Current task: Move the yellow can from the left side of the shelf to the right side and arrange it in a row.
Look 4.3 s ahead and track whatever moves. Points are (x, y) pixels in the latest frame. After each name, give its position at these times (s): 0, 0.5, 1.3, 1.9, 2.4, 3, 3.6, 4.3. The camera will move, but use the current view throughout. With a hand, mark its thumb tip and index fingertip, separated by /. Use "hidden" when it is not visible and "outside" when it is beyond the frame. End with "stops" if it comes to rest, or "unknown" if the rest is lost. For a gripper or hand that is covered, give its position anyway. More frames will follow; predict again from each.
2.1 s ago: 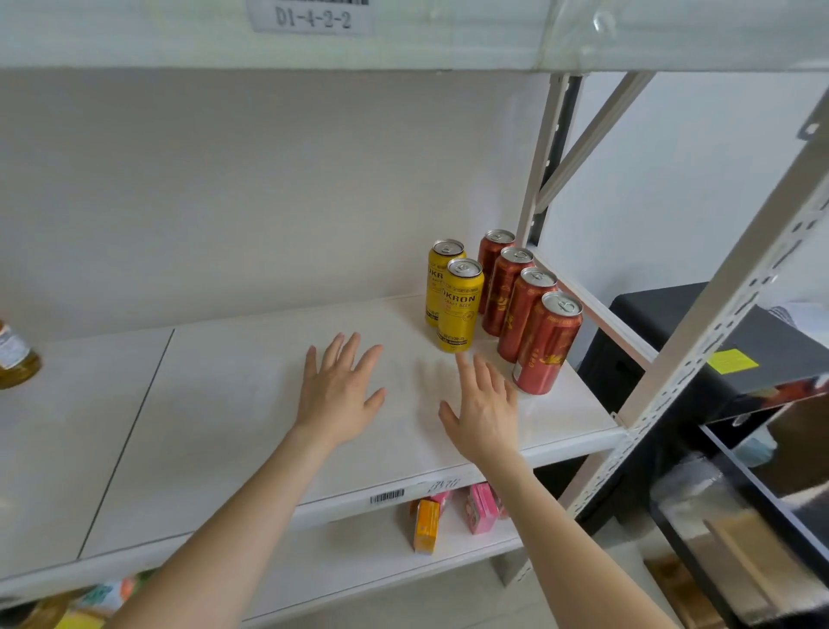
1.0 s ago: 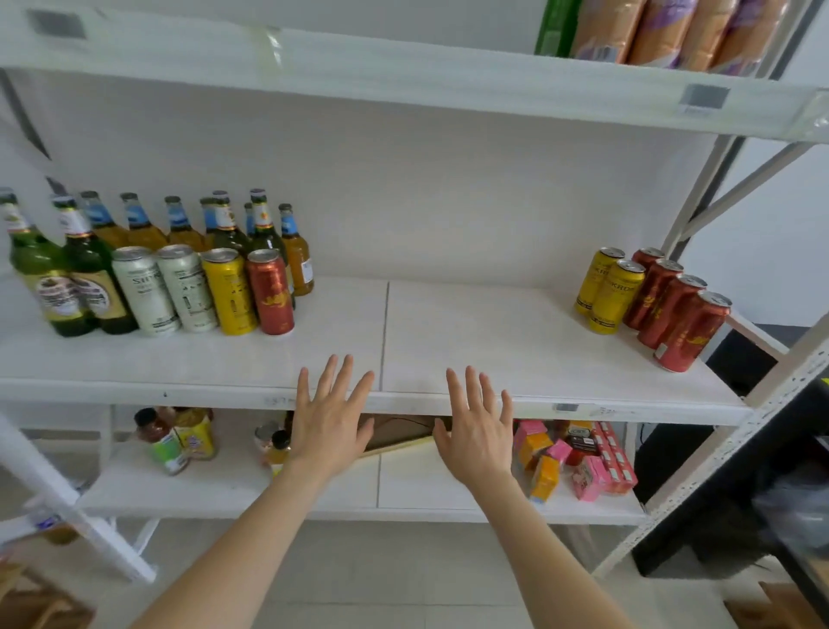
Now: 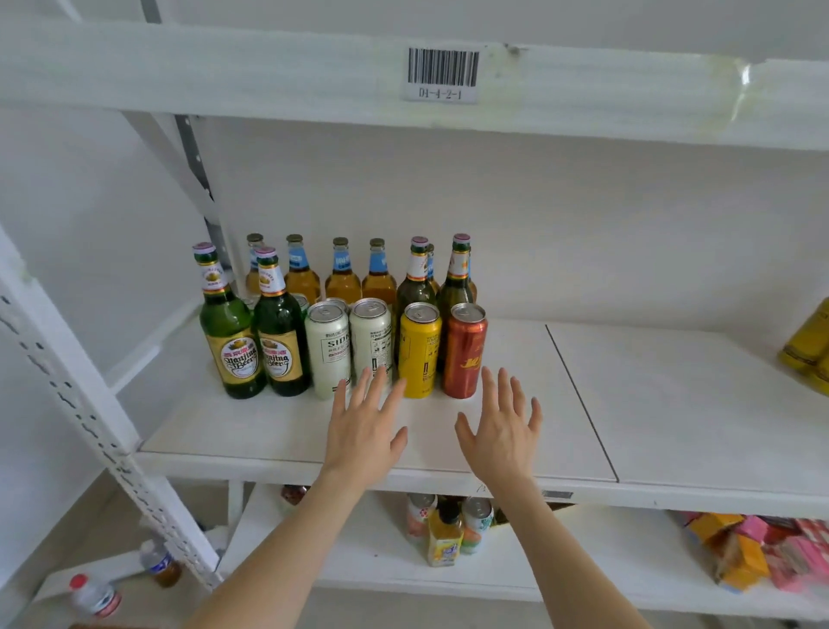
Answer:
yellow can: (418, 350) (419, 348) (425, 362) (398, 416) (407, 432) (540, 440) (688, 397) outside
red can: (464, 350) (464, 350) (473, 366) (478, 416) (494, 444) (630, 437) (772, 409) outside
left hand: (402, 435)/(394, 386) (426, 366)/(396, 322) (446, 352)/(412, 329) (407, 374)/(384, 352) (417, 383)/(393, 364) (562, 389)/(528, 379) (724, 362)/(677, 352) outside
right hand: (459, 411)/(487, 368) (456, 373)/(492, 343) (458, 390)/(469, 363) (463, 428)/(475, 403) (479, 450)/(491, 427) (613, 445)/(612, 419) (758, 419)/(742, 396) outside

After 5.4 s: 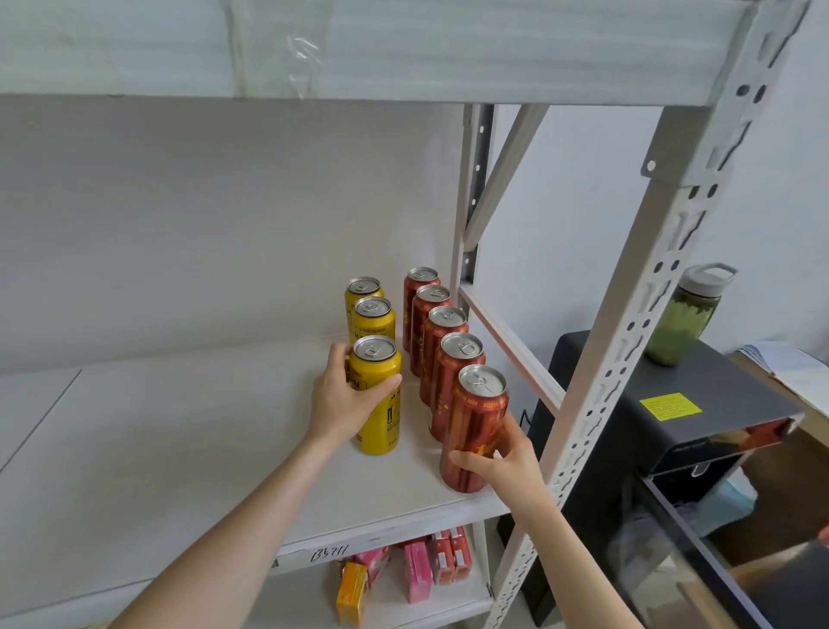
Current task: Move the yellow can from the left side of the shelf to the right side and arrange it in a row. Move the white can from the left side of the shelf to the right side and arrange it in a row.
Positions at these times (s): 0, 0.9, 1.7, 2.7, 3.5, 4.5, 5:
yellow can: (376, 396) (380, 387) (380, 373) stops
left hand: (401, 377)/(366, 356) (392, 429)/(366, 392) (393, 410)/(364, 380) (336, 491)/(321, 440) outside/(9, 577) outside outside
right hand: (451, 455)/(473, 410) (455, 468)/(476, 423) (455, 463)/(476, 418) (447, 508)/(483, 448) outside/(204, 530) outside outside

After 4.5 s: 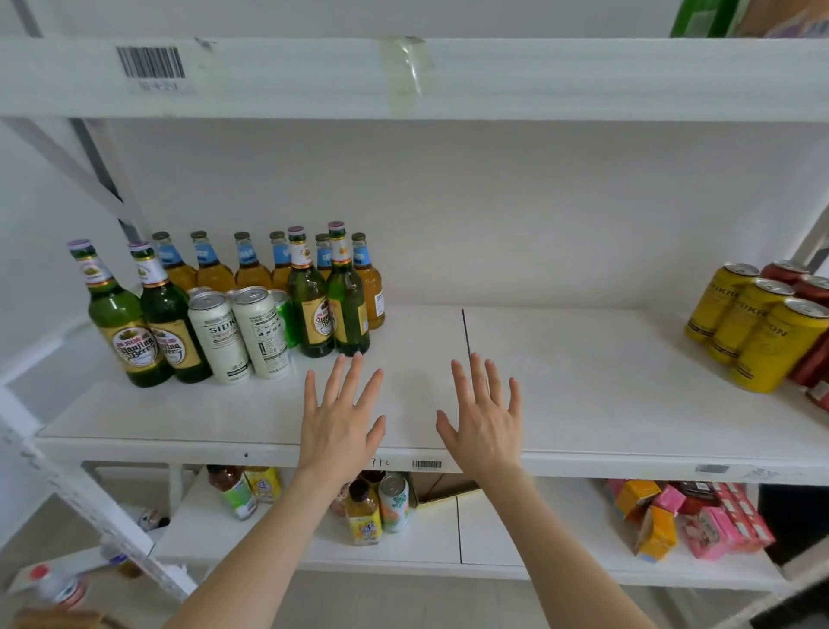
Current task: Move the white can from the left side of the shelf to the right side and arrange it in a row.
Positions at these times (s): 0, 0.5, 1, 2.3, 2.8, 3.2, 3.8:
white can: (220, 337) (220, 337) (220, 337) (216, 359) (180, 401) (186, 425) (314, 443)
white can: (262, 332) (262, 332) (262, 332) (271, 355) (246, 404) (262, 424) (398, 442)
left hand: (379, 420)/(371, 374) (253, 401)/(252, 356) (203, 374)/(191, 329) (228, 356)/(213, 338) (190, 385)/(182, 374) (195, 406)/(189, 397) (333, 425)/(315, 408)
right hand: (440, 417)/(462, 368) (318, 391)/(348, 349) (260, 368)/(294, 330) (254, 372)/(273, 348) (229, 410)/(252, 393) (247, 429)/(268, 412) (383, 447)/(398, 423)

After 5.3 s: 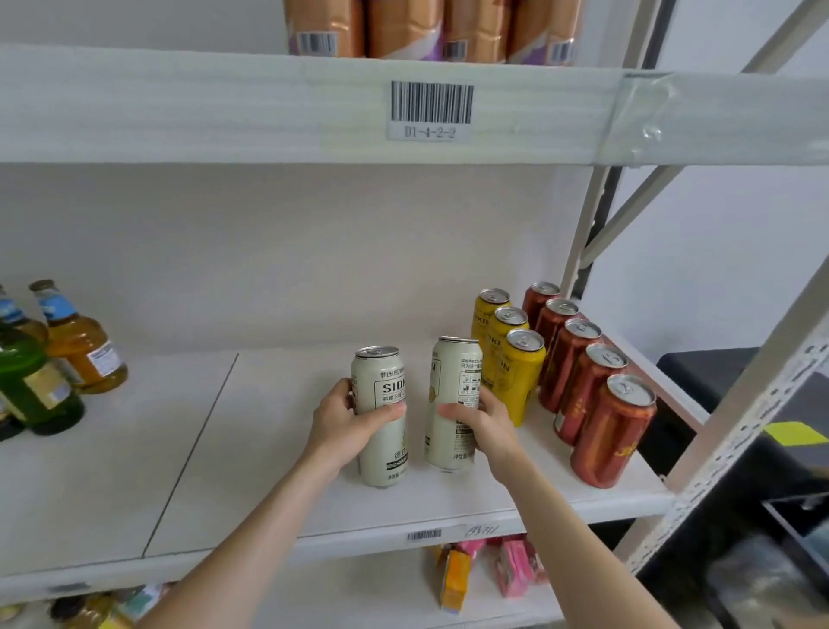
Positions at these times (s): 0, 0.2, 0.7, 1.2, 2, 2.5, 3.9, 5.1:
white can: (380, 415) (398, 399) (400, 370) (397, 364) (397, 367) (435, 382) (452, 364) (453, 365)
white can: (453, 402) (459, 389) (450, 351) (444, 338) stops
left hand: (402, 406)/(377, 392) (422, 396)/(393, 381) (419, 373)/(396, 354) (413, 371)/(395, 348) (403, 376)/(391, 364) (442, 388)/(423, 380) (452, 369)/(441, 364) (314, 501)/(304, 444)
right hand: (439, 412)/(444, 391) (446, 398)/(450, 378) (433, 361)/(445, 340) (429, 349)/(444, 330) (418, 406)/(435, 373) (433, 420)/(443, 387) (446, 397)/(460, 367) (412, 485)/(431, 425)

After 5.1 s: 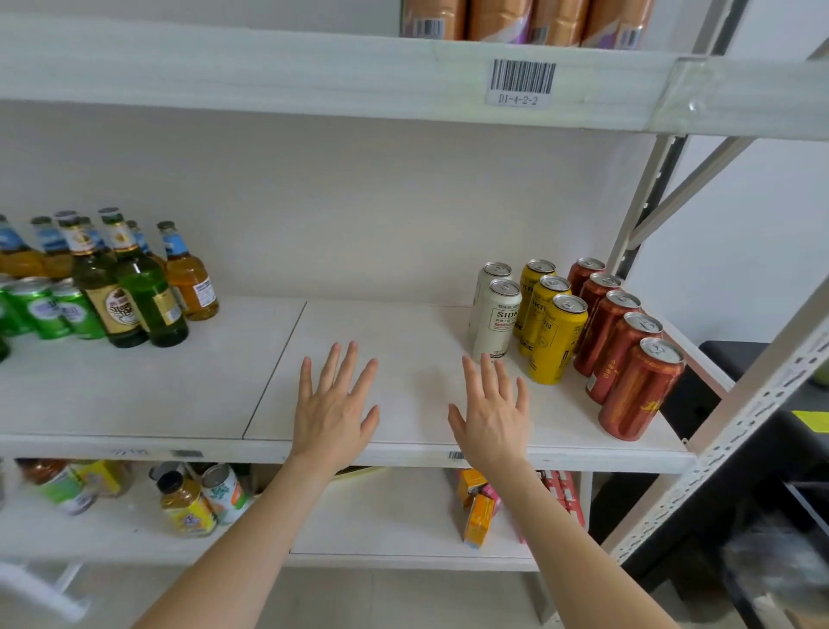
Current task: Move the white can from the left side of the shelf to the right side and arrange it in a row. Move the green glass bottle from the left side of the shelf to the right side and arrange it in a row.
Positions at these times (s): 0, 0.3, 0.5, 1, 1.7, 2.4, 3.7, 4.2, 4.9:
green glass beer bottle: hidden outside outside outside outside outside outside outside (52, 371)
green glass beer bottle: hidden outside outside outside outside outside outside outside (93, 371)
left hand: (371, 411)/(366, 365) (297, 429)/(293, 377) (227, 440)/(225, 383) (105, 433)/(105, 379) outside outside outside outside (51, 358)/(71, 348)
right hand: (453, 410)/(473, 363) (376, 428)/(401, 376) (308, 432)/(336, 377) (185, 420)/(211, 367) outside outside outside outside (116, 385)/(147, 367)

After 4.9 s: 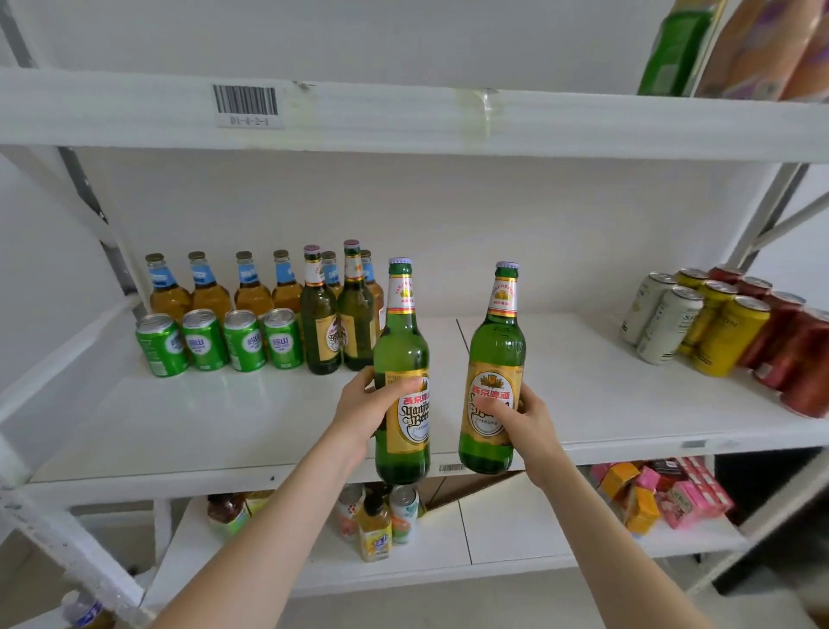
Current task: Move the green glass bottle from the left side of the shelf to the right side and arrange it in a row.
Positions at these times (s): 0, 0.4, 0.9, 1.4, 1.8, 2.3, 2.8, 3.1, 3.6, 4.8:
green glass beer bottle: (402, 392) (511, 366) (645, 369) (613, 332) (585, 319) (581, 311) (587, 310) (584, 310) (583, 314) (628, 316)
green glass beer bottle: (494, 385) (618, 364) (794, 361) (722, 314) (672, 296) (655, 288) (650, 286) (652, 285) (658, 277) (658, 277)
left hand: (420, 379)/(405, 369) (533, 356)/(508, 348) (670, 359)/(632, 353) (632, 326)/(603, 321) (602, 318)/(580, 308) (601, 317)/(576, 304) (608, 319)/(580, 303) (603, 320)/(579, 306) (606, 315)/(573, 312) (641, 320)/(625, 318)
right hand: (476, 399)/(487, 382) (580, 379)/(587, 365) (710, 380)/(711, 364) (657, 338)/(660, 325) (618, 324)/(623, 309) (604, 315)/(612, 299) (599, 315)/(605, 298) (606, 327)/(613, 310) (583, 351)/(581, 332) (624, 351)/(628, 331)

